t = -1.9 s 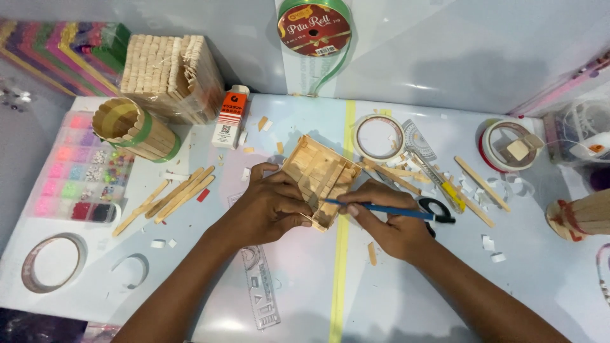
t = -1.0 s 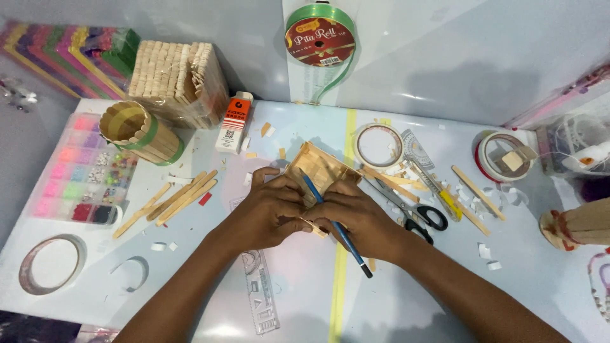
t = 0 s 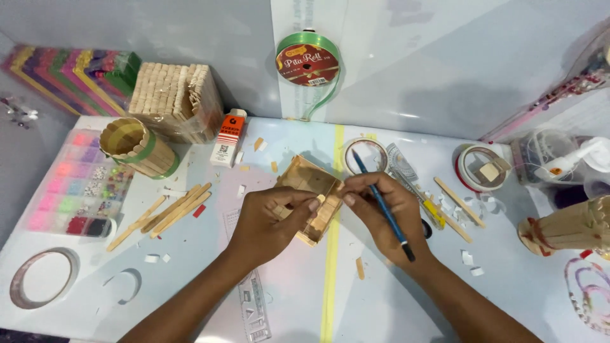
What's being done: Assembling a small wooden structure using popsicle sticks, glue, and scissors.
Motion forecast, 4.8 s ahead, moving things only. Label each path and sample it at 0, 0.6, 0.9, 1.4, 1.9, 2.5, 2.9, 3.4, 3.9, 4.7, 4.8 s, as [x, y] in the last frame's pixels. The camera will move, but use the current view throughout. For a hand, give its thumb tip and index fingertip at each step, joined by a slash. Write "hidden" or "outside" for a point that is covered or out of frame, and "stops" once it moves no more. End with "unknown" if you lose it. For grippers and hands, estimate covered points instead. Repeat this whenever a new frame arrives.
blue pencil: [383, 206] [362, 265] stops
black-handled scissors: [424, 227] [424, 227] [424, 227] [388, 221] [406, 231] [359, 235] [336, 228] stops
small cut piece of popsicle stick: [320, 198] [330, 191] [324, 188] [314, 185] [311, 184] [321, 198] [323, 202] stops
left hand: [312, 204]/[322, 200] [325, 196]/[331, 191] [319, 193]/[323, 186] [308, 191]/[312, 184] [304, 190]/[310, 181] [316, 204]/[319, 199] [318, 207]/[323, 202] [320, 207]/[324, 206] stops
right hand: [348, 196]/[345, 184] [393, 232]/[384, 211] [422, 238]/[410, 215] [399, 246]/[398, 217] [424, 255]/[412, 238] [370, 263]/[357, 232] [348, 262]/[335, 227] [345, 258]/[331, 228] [344, 258]/[328, 225] stops

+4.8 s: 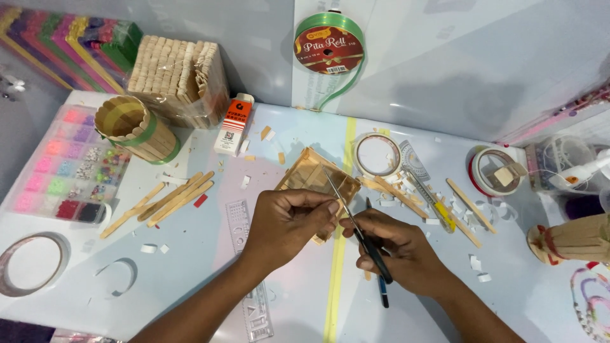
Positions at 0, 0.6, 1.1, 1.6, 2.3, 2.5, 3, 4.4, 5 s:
black-handled scissors: [360, 231] [361, 232] [362, 233] [362, 232] [428, 201] [426, 203] [436, 220] stops
popsicle-stick tray: [316, 186] [316, 186] [316, 186] [316, 186] [316, 186] [316, 186] [316, 186] [307, 196] [317, 218]
small cut piece of popsicle stick: [339, 203] [341, 203] [341, 202] [341, 204] [312, 169] [315, 172] [328, 183] [326, 247] [394, 198]
left hand: [336, 207]/[339, 207] [336, 207]/[338, 209] [336, 206]/[339, 206] [338, 206]/[340, 207] [312, 182]/[312, 172] [313, 182]/[314, 176] [325, 195]/[327, 193] [280, 167]/[287, 157] [281, 197]/[288, 197]
right hand: [358, 261]/[343, 221] [357, 260]/[344, 223] [356, 259]/[344, 220] [355, 259]/[350, 215] [425, 229]/[430, 204] [427, 230]/[436, 216] [414, 205]/[412, 206] [333, 243]/[329, 243] [394, 208]/[393, 196]

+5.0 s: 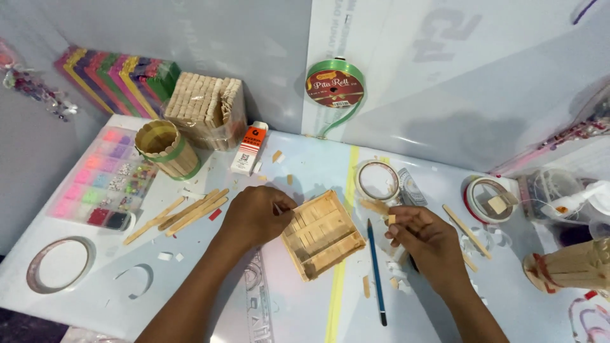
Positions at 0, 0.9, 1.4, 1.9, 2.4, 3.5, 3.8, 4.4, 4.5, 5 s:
popsicle-stick tray: [321, 234] [324, 234] [324, 234] [324, 234] [324, 234] [321, 231] [317, 219] [313, 202] stops
white double-sided tape roll: [377, 180] [377, 180] [384, 172] [391, 225] [434, 276] [444, 242] [444, 242] [389, 242] [389, 241] [373, 246]
left hand: [290, 213]/[296, 214] [263, 172]/[264, 160] [267, 173]/[269, 161] [347, 205]/[367, 177] [410, 261]/[414, 258] [325, 277]/[326, 283] [305, 253]/[307, 256] [357, 233]/[370, 207] [362, 238]/[374, 212] [362, 241]/[365, 220]
right hand: [392, 228]/[391, 217] [484, 203]/[483, 192] [370, 187]/[373, 185] [424, 227]/[413, 237] [470, 260]/[464, 284] [481, 236]/[482, 256] [482, 234]/[487, 257] [430, 245]/[409, 261] [430, 243]/[410, 256] [403, 256]/[387, 258]

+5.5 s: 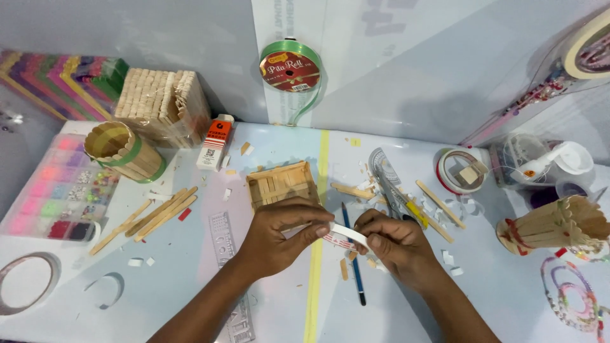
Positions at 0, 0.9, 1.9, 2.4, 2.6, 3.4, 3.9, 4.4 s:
white double-sided tape roll: [343, 237] [345, 228] [354, 230] [350, 239] [350, 239] [336, 236] [347, 242] [342, 233]
left hand: [327, 229]/[334, 216] [318, 216]/[320, 217] [321, 234]/[324, 213] [330, 240]/[332, 221] [329, 235]/[330, 223] [315, 222]/[321, 210] [330, 233]/[334, 221] [328, 229]/[332, 217]
right hand: [370, 240]/[354, 240] [370, 240]/[360, 237] [387, 231]/[371, 233] [382, 240]/[365, 240] [380, 243]/[364, 246] [371, 238]/[361, 234] [382, 226]/[375, 217] [383, 229]/[372, 223]

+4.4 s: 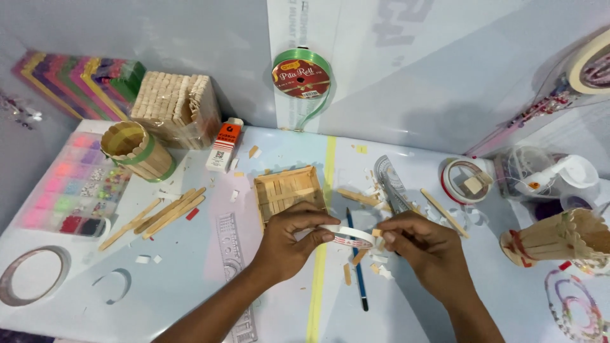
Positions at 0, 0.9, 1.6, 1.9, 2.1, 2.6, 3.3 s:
small cut piece of popsicle stick: [376, 232] [362, 229] [368, 233] [367, 232] [367, 234] [355, 234] [345, 236]
right hand: [387, 234]/[377, 228] [372, 238]/[366, 232] [376, 240]/[369, 230] [372, 242]/[367, 224] [370, 244]/[365, 229] [356, 242]/[353, 228] [343, 242]/[344, 229]

